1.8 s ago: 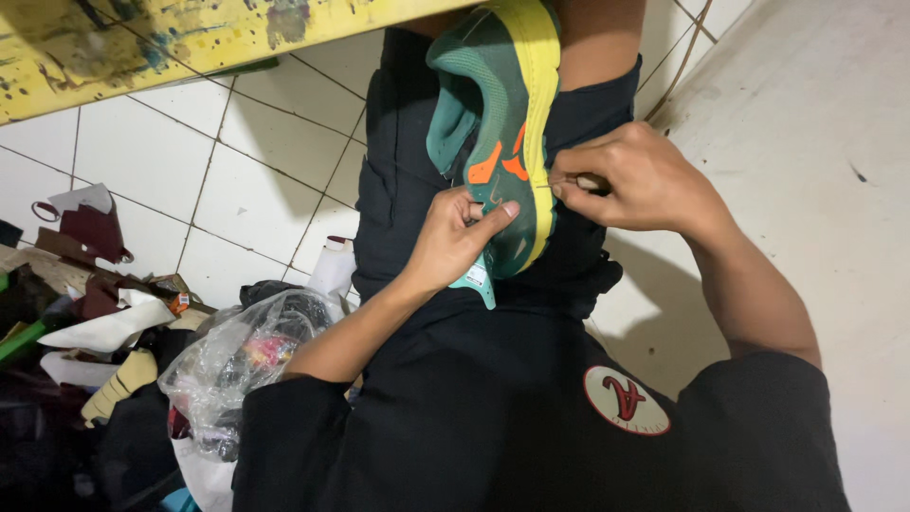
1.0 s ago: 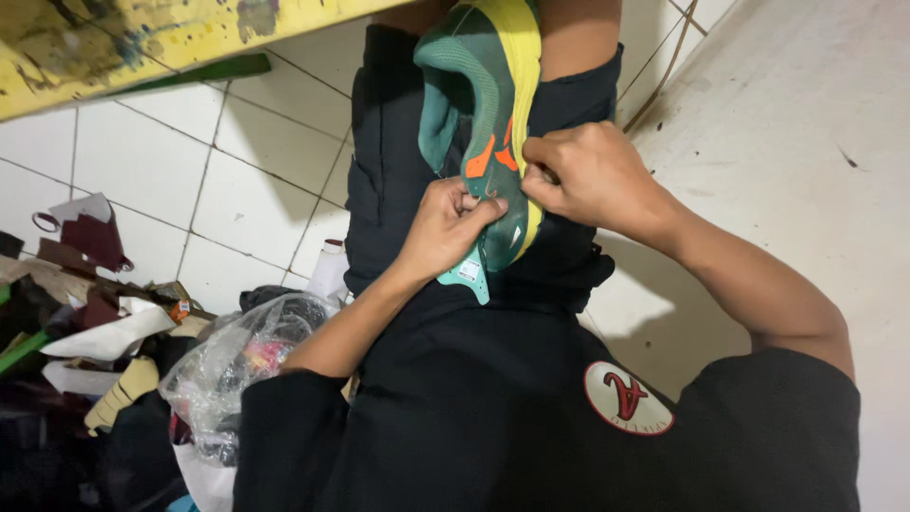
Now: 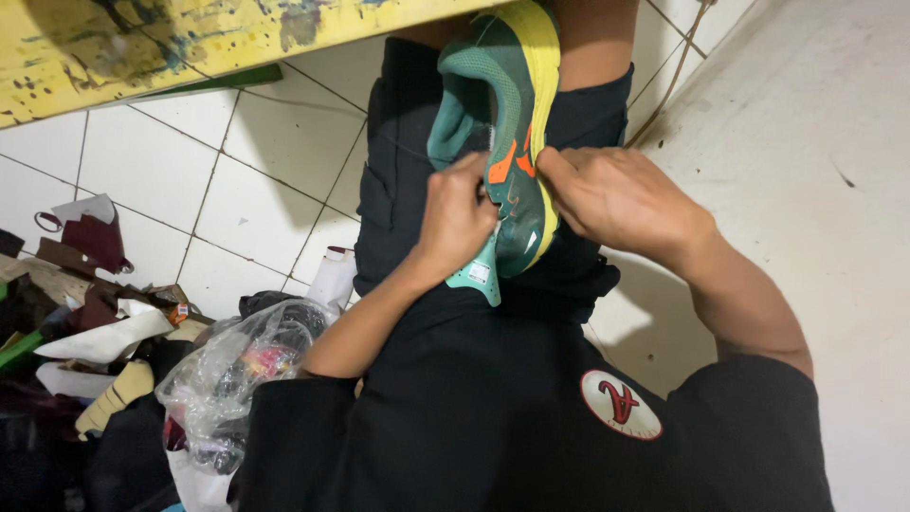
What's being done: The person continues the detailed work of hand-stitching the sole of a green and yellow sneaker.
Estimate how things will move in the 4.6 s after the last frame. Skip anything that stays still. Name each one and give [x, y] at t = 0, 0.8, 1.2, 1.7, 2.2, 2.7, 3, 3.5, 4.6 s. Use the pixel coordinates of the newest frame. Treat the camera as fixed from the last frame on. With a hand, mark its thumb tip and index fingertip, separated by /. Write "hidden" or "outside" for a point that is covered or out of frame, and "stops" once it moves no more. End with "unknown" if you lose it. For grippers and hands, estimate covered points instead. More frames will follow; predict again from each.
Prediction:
stitching awl: hidden [632, 158] [619, 196] [595, 214] [647, 209] [742, 193] [789, 186] [871, 172] hidden
yellow stitching thread: hidden [588, 169] [570, 183] [558, 193] [600, 169] [555, 174] [563, 185] [585, 167] [602, 173]
left hand: [500, 185]/[503, 185] [506, 198]/[529, 185] [521, 196]/[509, 205] [495, 202]/[484, 221] [507, 190]/[491, 208] [508, 188]/[495, 208] [494, 184]/[480, 213] [484, 173]/[476, 208] [518, 193]/[516, 189]
right hand: [556, 183]/[556, 177] [616, 160]/[639, 137] [595, 180]/[585, 188] [580, 182]/[574, 190] [600, 218]/[595, 151] [555, 173]/[547, 170] [612, 191]/[611, 189] [864, 124]/[869, 160] [533, 214]/[567, 216]

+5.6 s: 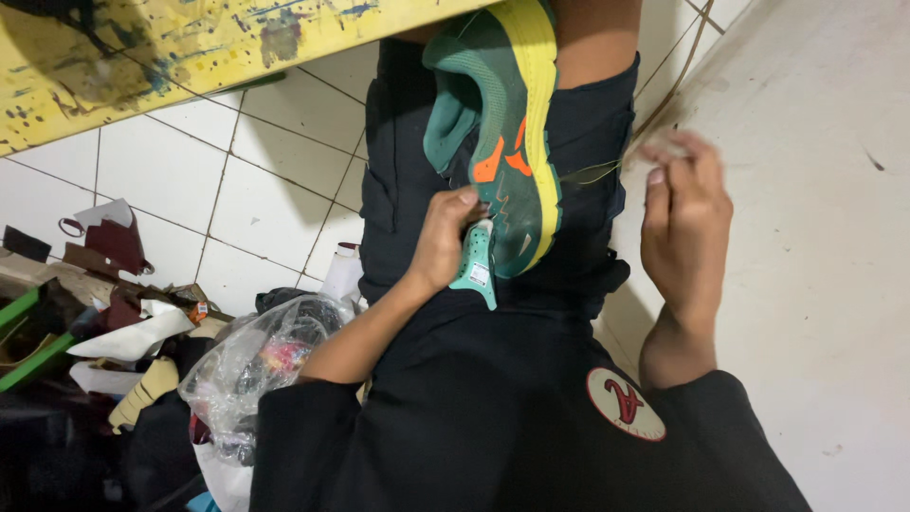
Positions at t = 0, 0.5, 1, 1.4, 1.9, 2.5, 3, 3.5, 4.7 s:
stitching awl: hidden [592, 208] [596, 207] [593, 208] [593, 204] [591, 193] [577, 184] [575, 183] hidden
left hand: [470, 195]/[495, 214] [502, 205]/[495, 232] [492, 208]/[499, 221] [497, 205]/[503, 214] [492, 205]/[500, 213] [503, 204]/[506, 219] [504, 199]/[503, 219] [510, 198]/[508, 223] [499, 190]/[511, 182]
right hand: [659, 167]/[650, 171] [582, 209]/[564, 191] [583, 200]/[560, 189] [582, 204]/[556, 191] [581, 198]/[553, 190] [577, 193]/[576, 210] [563, 189]/[546, 188] [557, 197]/[561, 194] [564, 205]/[554, 187]

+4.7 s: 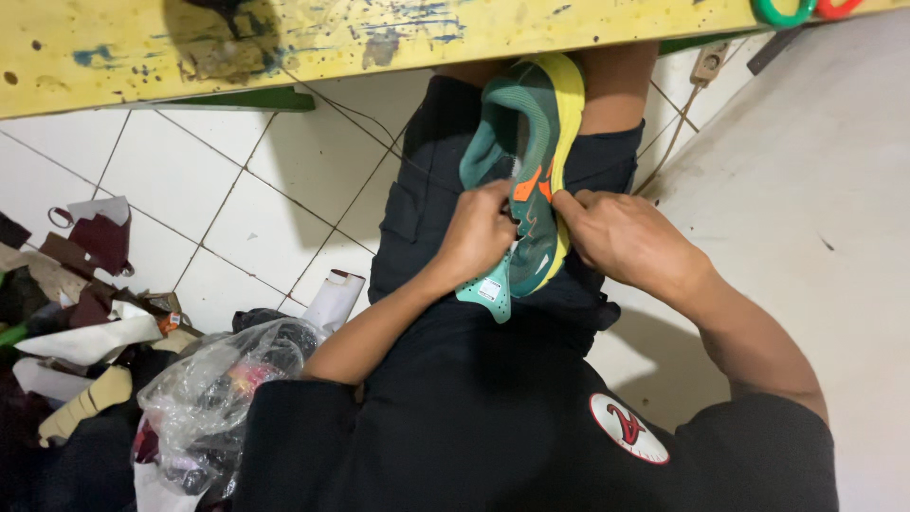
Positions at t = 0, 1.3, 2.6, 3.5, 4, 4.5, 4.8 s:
stitching awl: hidden [619, 233] [825, 218] hidden hidden hidden [615, 250]
yellow stitching thread: hidden [583, 206] [601, 203] [599, 198] [601, 204] [602, 214] [583, 206]
left hand: [521, 213]/[532, 207] [543, 216]/[529, 222] [524, 217]/[497, 224] [541, 221]/[542, 214] [554, 214]/[537, 223] [512, 234]/[521, 242] [527, 235]/[524, 246]
right hand: [579, 230]/[571, 214] [597, 218]/[588, 222] [830, 190]/[873, 160] [551, 245]/[589, 234] [550, 247]/[587, 246] [658, 215]/[641, 225] [592, 241]/[582, 226]

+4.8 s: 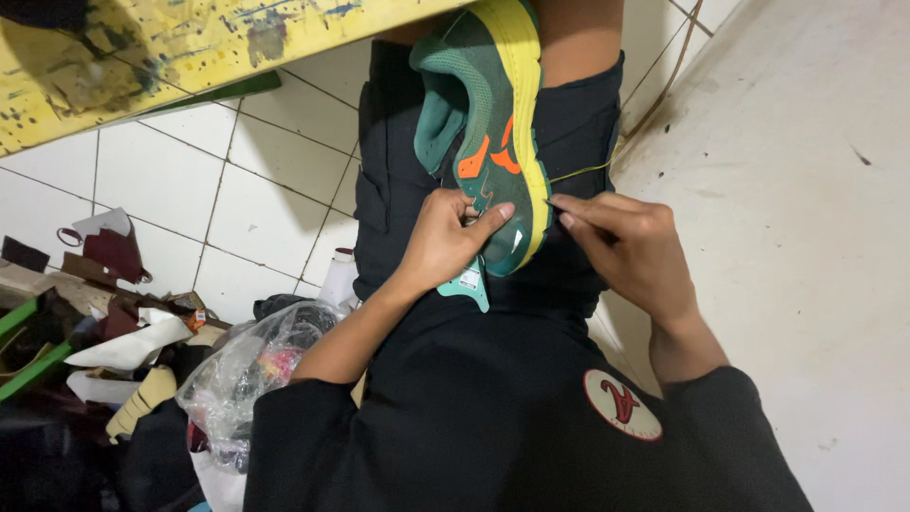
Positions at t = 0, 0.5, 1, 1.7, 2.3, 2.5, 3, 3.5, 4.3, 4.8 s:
green and yellow sneaker: [491, 139] [493, 140] [497, 143] [491, 143] [457, 156] [422, 169] [427, 166] [422, 171] [423, 180] [426, 168]
stitching awl: [589, 223] [583, 211] [582, 211] [565, 196] [526, 212] [489, 218] [473, 213] hidden hidden [528, 247]
yellow stitching thread: [580, 171] [580, 171] [580, 171] [580, 171] [580, 171] [580, 171] [580, 171] [580, 171] [580, 171] [533, 163]
left hand: [497, 212]/[496, 223] [498, 210]/[499, 223] [499, 209]/[497, 222] [495, 211]/[488, 226] [473, 224]/[469, 241] [448, 233]/[448, 250] [446, 224]/[447, 202] [450, 219]/[452, 201] [464, 221]/[464, 218] [461, 207]/[463, 191]
right hand: [563, 215]/[549, 201] [563, 201]/[543, 195] [567, 205]/[544, 195] [545, 201]/[546, 210] [501, 216]/[526, 220] [474, 223]/[490, 230] [464, 232]/[481, 226] [507, 224]/[514, 228] [495, 222]/[517, 218] [499, 236]/[496, 247]

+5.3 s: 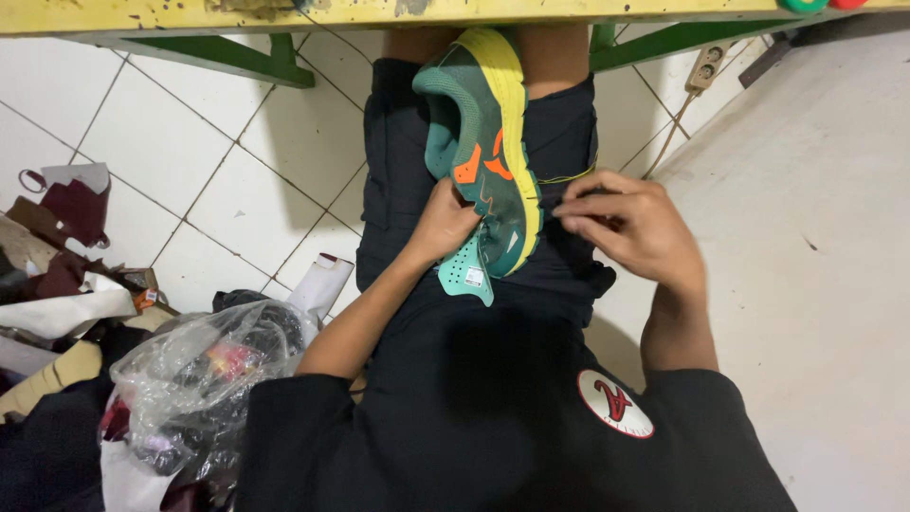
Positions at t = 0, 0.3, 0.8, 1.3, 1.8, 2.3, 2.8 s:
stitching awl: [604, 222] [656, 217] [736, 210] hidden hidden hidden hidden
yellow stitching thread: [566, 178] [595, 175] [640, 171] [567, 206] [546, 218] [556, 192] [565, 168]
left hand: [507, 198]/[509, 185] [499, 199]/[512, 187] [457, 169]/[477, 146] [492, 207]/[497, 180] [508, 215]/[517, 199] [495, 203]/[500, 205] [512, 225]/[496, 241]
right hand: [566, 225]/[557, 214] [534, 188]/[520, 183] [792, 132]/[798, 157] [514, 232]/[547, 228] [517, 234]/[548, 218] [505, 216]/[543, 222] [600, 177]/[604, 181]

